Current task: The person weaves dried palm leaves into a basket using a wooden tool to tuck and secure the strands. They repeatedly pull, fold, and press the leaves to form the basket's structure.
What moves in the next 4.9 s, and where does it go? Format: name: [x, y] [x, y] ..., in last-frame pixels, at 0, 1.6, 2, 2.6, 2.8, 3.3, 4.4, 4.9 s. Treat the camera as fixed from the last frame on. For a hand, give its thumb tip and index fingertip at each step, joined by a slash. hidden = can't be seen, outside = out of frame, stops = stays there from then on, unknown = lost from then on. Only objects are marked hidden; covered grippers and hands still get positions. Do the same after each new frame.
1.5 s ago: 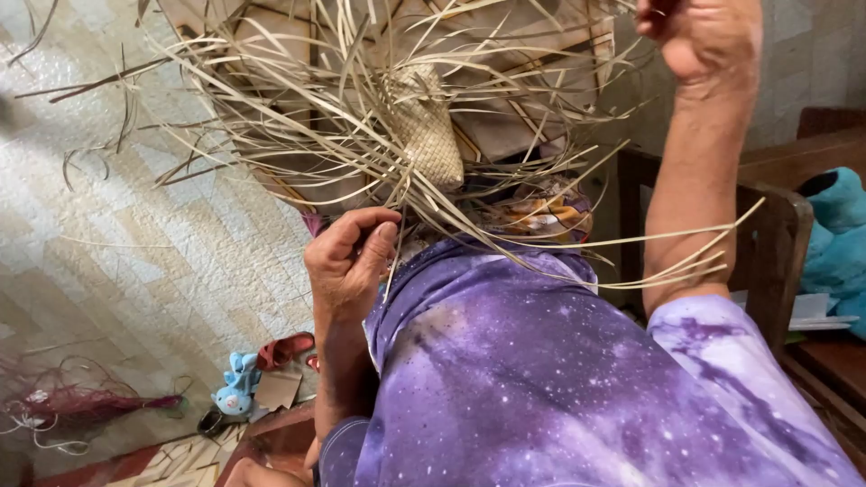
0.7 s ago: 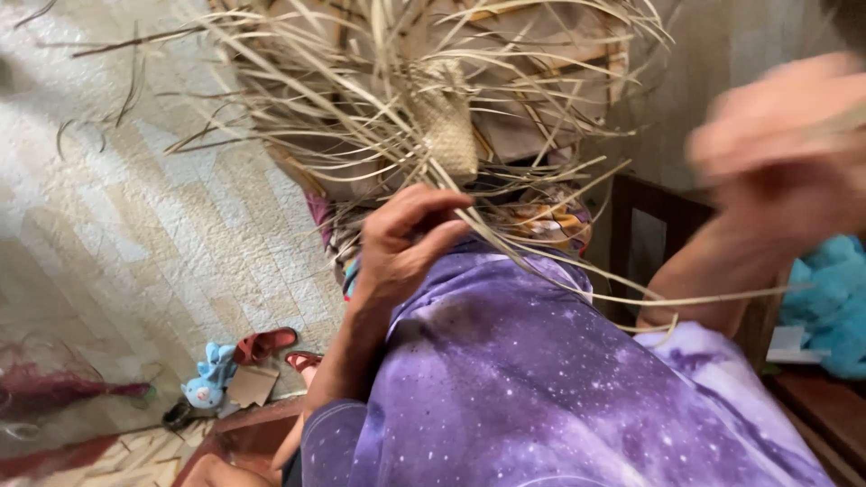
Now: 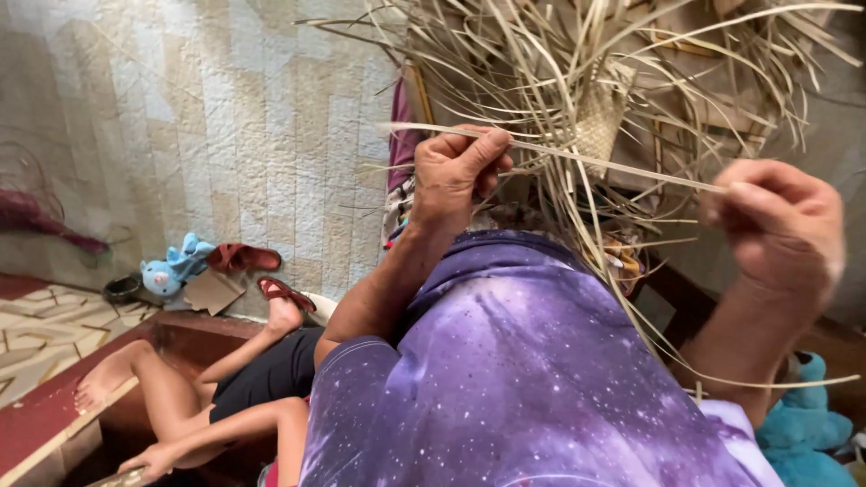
flat wooden stick tool: hidden hidden hidden [419, 82] [412, 99] [559, 122] [591, 195] [533, 155]
single dried palm leaf strip: [595, 161] [530, 123] [558, 157] [669, 151] [808, 92] [564, 166] [677, 117] [627, 147]
left hand: [501, 133]/[501, 143] [494, 121]/[499, 117] [530, 162]/[533, 160] [449, 124]/[482, 118] [435, 138]/[446, 112] [563, 180]/[555, 163] [578, 229]/[553, 228] [544, 192]/[529, 184]

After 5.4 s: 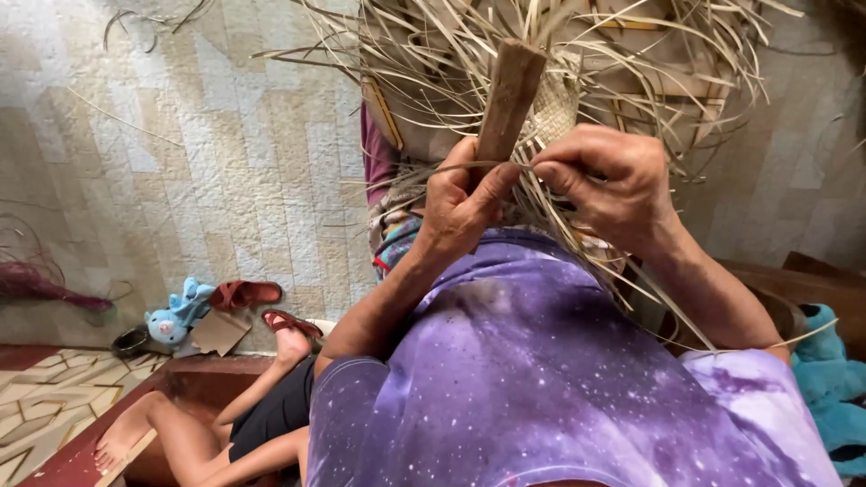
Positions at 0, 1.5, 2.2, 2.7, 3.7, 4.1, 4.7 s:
flat wooden stick tool: [497, 141] [506, 156] [510, 147] [513, 183] [454, 126] [505, 129] [531, 196]
single dried palm leaf strip: [525, 166] [533, 168] [526, 168] [581, 120] [518, 135] [522, 146] [592, 107]
left hand: [515, 169]/[507, 175] [515, 176]/[507, 189] [529, 179]/[519, 169] [504, 225]/[505, 228] [462, 151]/[471, 150] [525, 150]/[520, 153] [525, 229]/[522, 224]
right hand: [538, 165]/[532, 167] [548, 192]/[537, 177] [532, 174]/[532, 171] [608, 86]/[601, 100] [564, 120]/[568, 121] [530, 142]/[538, 136] [618, 46]/[628, 60]

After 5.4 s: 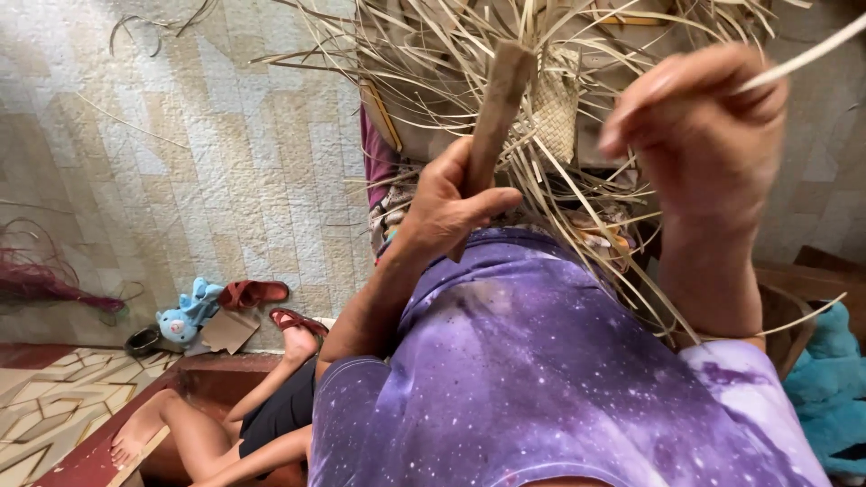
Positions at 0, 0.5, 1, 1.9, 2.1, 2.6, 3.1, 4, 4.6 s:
flat wooden stick tool: [484, 149] [509, 135] [529, 189] [508, 146] [498, 131] [402, 104] [505, 132] [436, 182] [498, 135]
single dried palm leaf strip: [785, 68] [530, 159] [595, 96] [524, 151] [516, 154] [528, 144] [519, 156] [610, 107] [515, 151]
left hand: [516, 198]/[505, 154] [521, 158]/[511, 167] [522, 224]/[515, 224] [525, 188]/[527, 153] [510, 153]/[509, 162] [423, 132]/[426, 133] [517, 145]/[510, 156] [444, 225]/[448, 233] [512, 151]/[517, 158]
right hand: [644, 99]/[653, 102] [537, 171]/[529, 162] [612, 63]/[618, 70] [552, 147]/[538, 140] [526, 163]/[520, 151] [593, 164]/[590, 163] [521, 155]/[518, 157] [771, 6]/[761, 29] [539, 157]/[524, 152]

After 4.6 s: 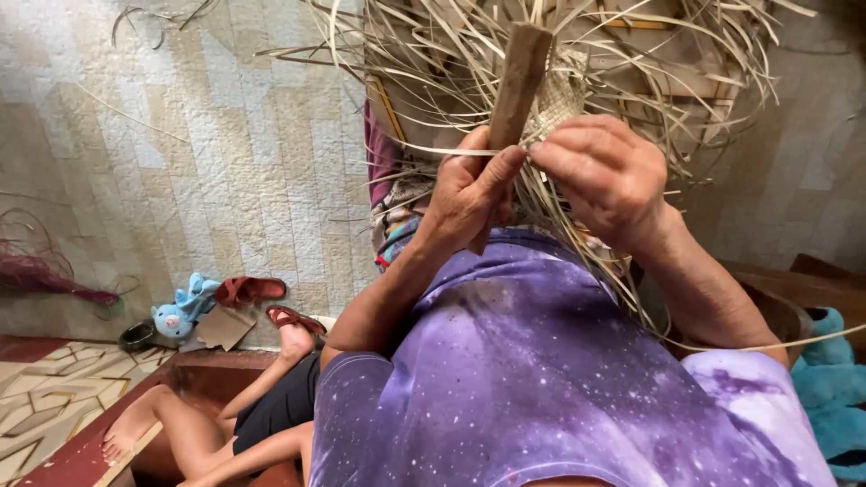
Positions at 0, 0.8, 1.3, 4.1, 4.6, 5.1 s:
flat wooden stick tool: [505, 135] [521, 145] [477, 159] hidden hidden hidden
partly woven palm leaf basket: [560, 97] [560, 97] [560, 97] [560, 97] [566, 103] [567, 115]
single dried palm leaf strip: [522, 152] [532, 162] [596, 133] [394, 96] [457, 157] [514, 174]
left hand: [519, 151]/[523, 158] [526, 168]/[533, 182] [478, 194]/[481, 206] [432, 158]/[444, 131] [461, 161]/[477, 148] [510, 179]/[515, 179]
right hand: [546, 157]/[531, 153] [536, 159]/[532, 158] [725, 79]/[718, 92] [653, 43]/[646, 59] [549, 167]/[540, 167] [554, 182]/[544, 175]

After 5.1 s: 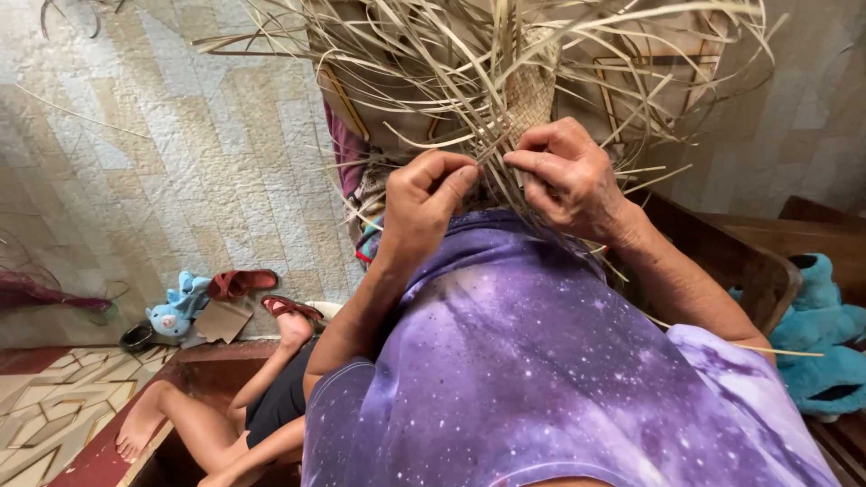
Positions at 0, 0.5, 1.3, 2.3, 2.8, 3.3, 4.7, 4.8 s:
partly woven palm leaf basket: [526, 95] [520, 89] [523, 87] [518, 97] [513, 94] [509, 89] [507, 96] [507, 99]
left hand: [472, 169]/[478, 168] [477, 171]/[478, 173] [460, 150]/[463, 146] [472, 145]/[468, 146] [474, 148]/[472, 147] [482, 157]/[482, 157] [470, 153]/[477, 145] [472, 152]/[478, 144]
right hand: [521, 166]/[509, 160] [493, 159]/[493, 154] [506, 158]/[493, 148] [499, 163]/[496, 160] [515, 140]/[508, 133] [498, 129]/[507, 131] [483, 167]/[489, 167] [483, 174]/[487, 172]

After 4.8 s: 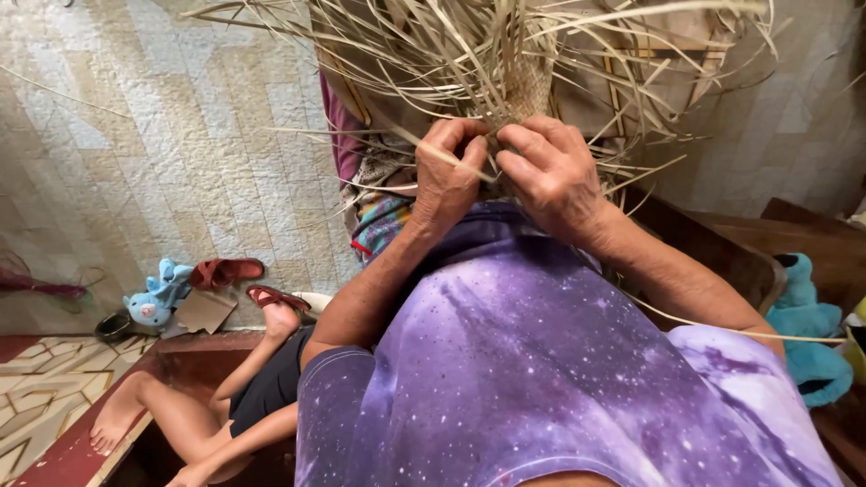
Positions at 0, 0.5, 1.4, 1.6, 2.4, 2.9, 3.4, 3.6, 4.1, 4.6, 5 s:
left hand: [481, 138]/[488, 130] [483, 141]/[489, 133] [498, 143]/[497, 138] [500, 143]/[502, 136] [487, 146]/[491, 136] [488, 141]/[488, 144] [496, 131]/[481, 147] [492, 131]/[483, 144] [504, 131]/[502, 133] [504, 128]/[503, 135] [512, 126]/[512, 133]
right hand: [495, 161]/[499, 159] [497, 165]/[497, 163] [517, 164]/[519, 168] [510, 167]/[511, 163] [518, 138]/[484, 129] [499, 120]/[486, 111] [499, 160]/[500, 147] [543, 130]/[540, 117] [522, 150]/[526, 151] [537, 144]/[549, 150] [538, 165]/[546, 158]

